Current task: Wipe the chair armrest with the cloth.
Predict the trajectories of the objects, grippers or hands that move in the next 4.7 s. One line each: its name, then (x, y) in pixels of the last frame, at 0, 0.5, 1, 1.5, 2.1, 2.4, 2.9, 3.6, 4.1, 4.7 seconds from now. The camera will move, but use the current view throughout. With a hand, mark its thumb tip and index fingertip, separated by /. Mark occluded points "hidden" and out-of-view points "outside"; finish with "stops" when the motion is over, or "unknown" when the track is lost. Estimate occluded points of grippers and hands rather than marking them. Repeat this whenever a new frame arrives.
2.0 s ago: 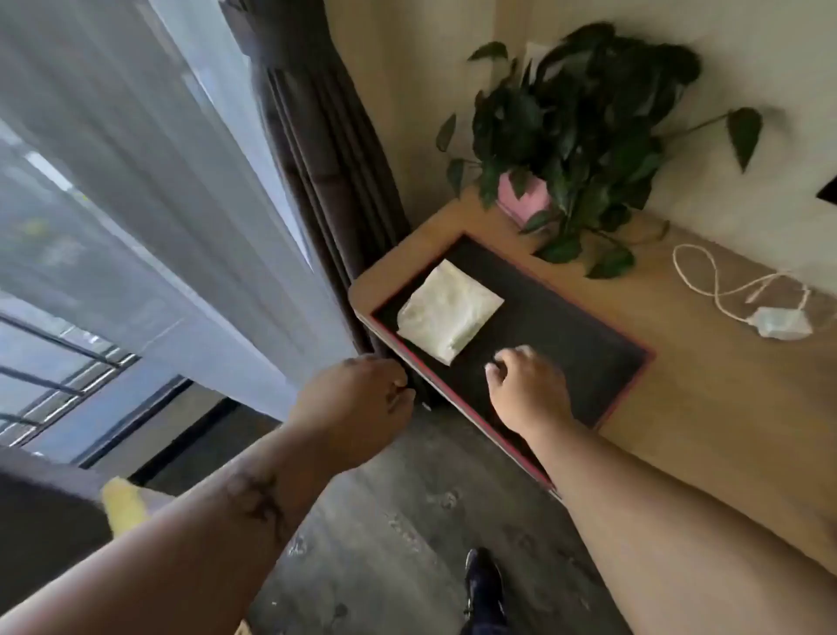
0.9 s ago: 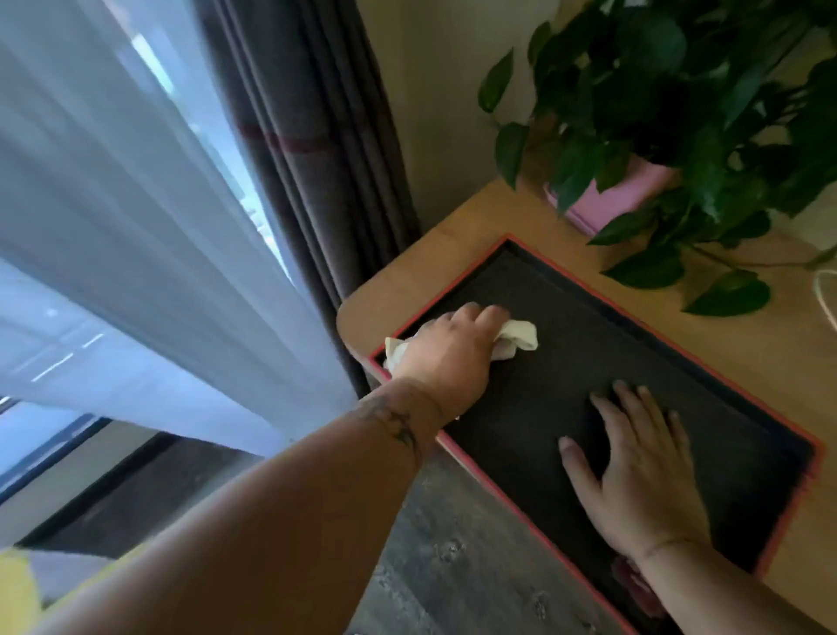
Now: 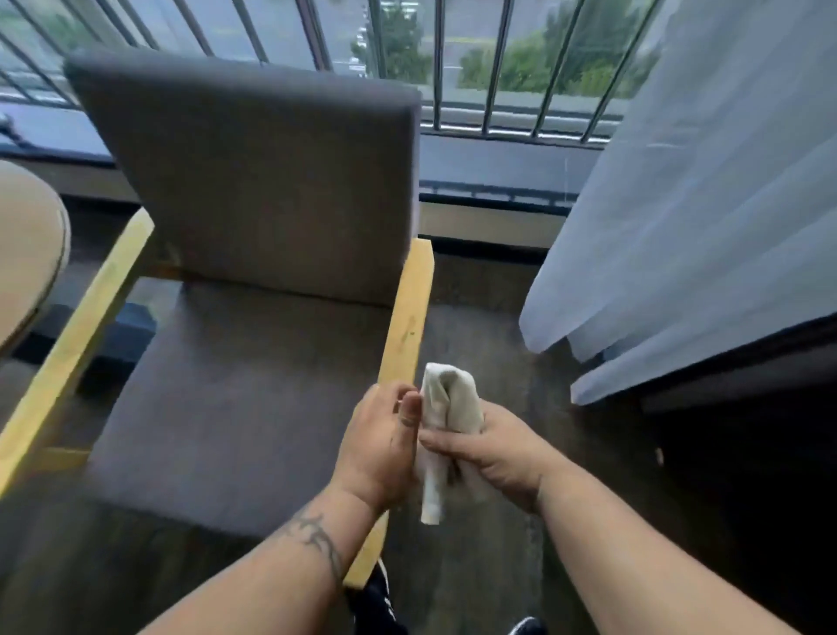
white cloth: (449, 426) (408, 271) (392, 298) (390, 289) (389, 405) (397, 392) (394, 413) (367, 498) (359, 520) (318, 623)
left hand: (420, 384)/(420, 419) (363, 386)/(373, 399) (360, 387)/(368, 399) (358, 387)/(371, 397) (363, 376)/(350, 378) (386, 336)/(366, 313) (438, 351)/(442, 344) (427, 418)/(431, 406) (427, 414)/(431, 402) (425, 435)/(435, 404)
right hand: (425, 442)/(425, 424) (415, 291)/(417, 258) (386, 315)/(385, 300) (400, 298)/(396, 277) (398, 431)/(387, 398) (401, 409)/(391, 379) (381, 446)/(374, 416) (349, 461)/(407, 439) (339, 506)/(386, 473) outside/(328, 614)

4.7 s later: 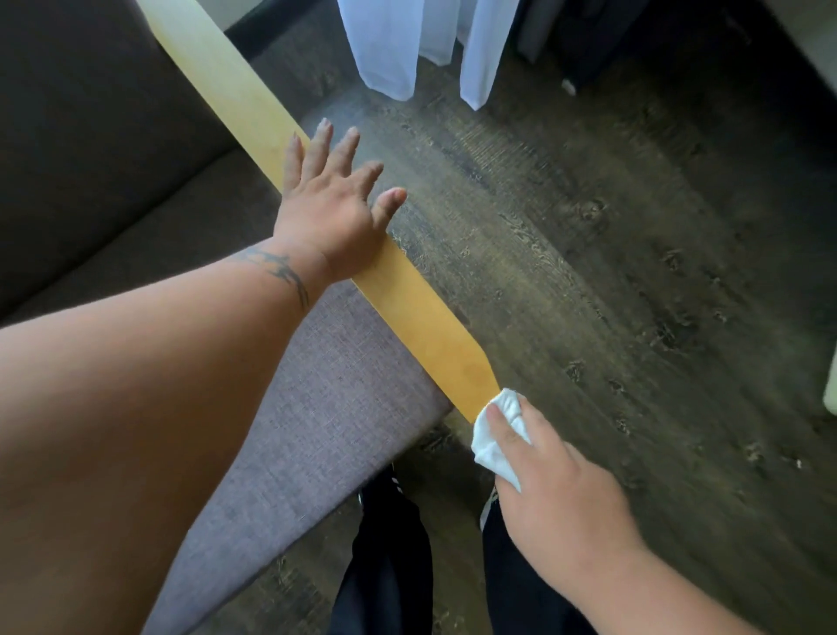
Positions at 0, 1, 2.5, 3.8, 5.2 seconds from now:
white cloth: (502, 436) (342, 307) outside outside outside
left hand: (399, 185)/(374, 161) (342, 264)/(369, 286) outside outside outside
right hand: (505, 509)/(491, 430) (308, 248)/(314, 242) (16, 433)/outside outside outside

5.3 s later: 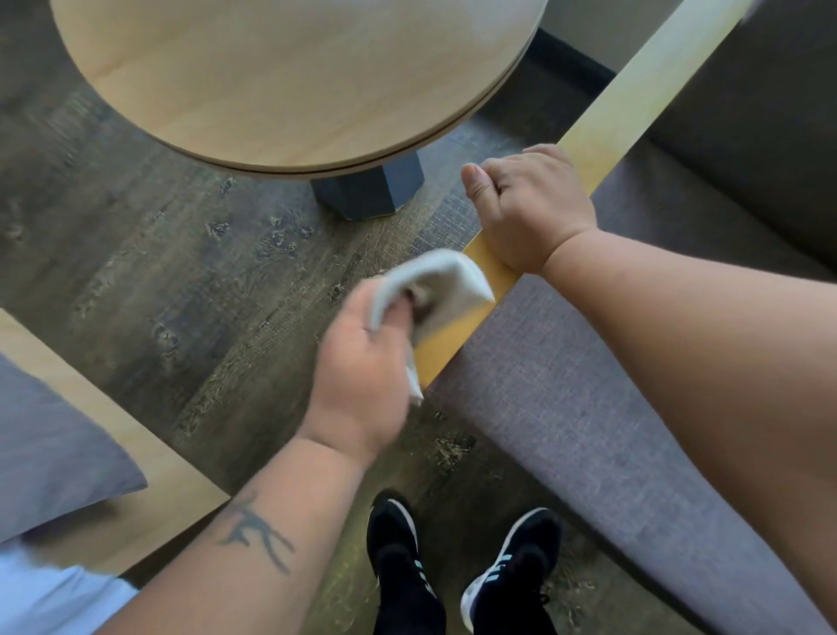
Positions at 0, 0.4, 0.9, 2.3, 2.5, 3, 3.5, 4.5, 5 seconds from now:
white cloth: (425, 304) (443, 348) (696, 80) (459, 273) (418, 329) (547, 489) (488, 264) hidden hidden
left hand: (400, 293)/(420, 284) (394, 307)/(430, 328) (479, 253)/(457, 256) (301, 224)/(363, 236) (286, 224)/(378, 242) (338, 241)/(407, 264) (401, 205)/(443, 229) unknown
right hand: (474, 157)/(488, 205) (508, 101)/(460, 163) (692, 82)/(734, 28) (469, 305)/(452, 255) (430, 362)/(413, 318) (559, 478)/(543, 465) (484, 320)/(480, 259) unknown

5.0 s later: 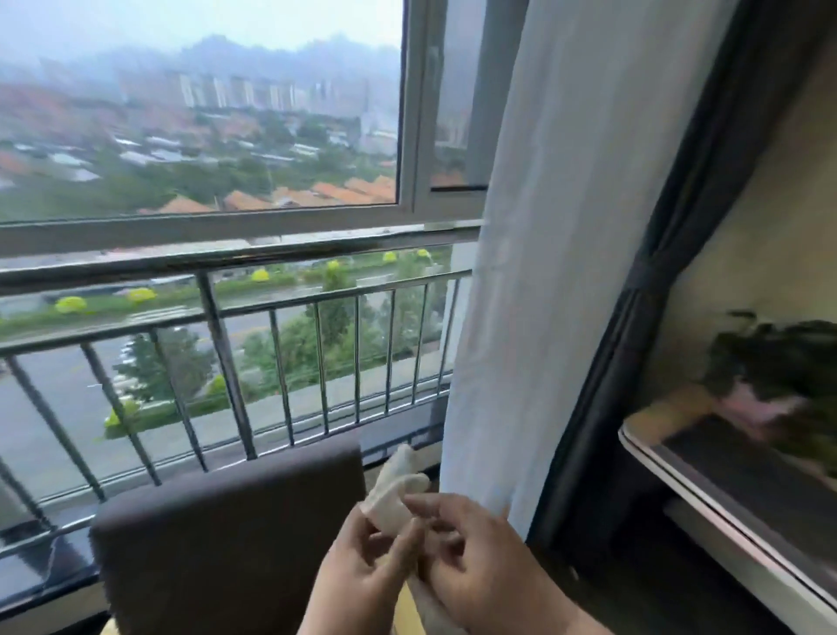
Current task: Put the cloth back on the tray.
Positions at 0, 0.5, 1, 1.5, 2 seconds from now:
white cloth: (396, 504) (656, 529) outside (822, 483) (815, 416)
left hand: (437, 544)/(419, 515) (682, 478)/(632, 464) outside/(805, 415) (790, 457)/(780, 456) (765, 423)/(743, 415)
right hand: (420, 541)/(399, 498) (657, 436)/(645, 441) outside/(816, 425) outside/(827, 477) (831, 421)/(818, 408)

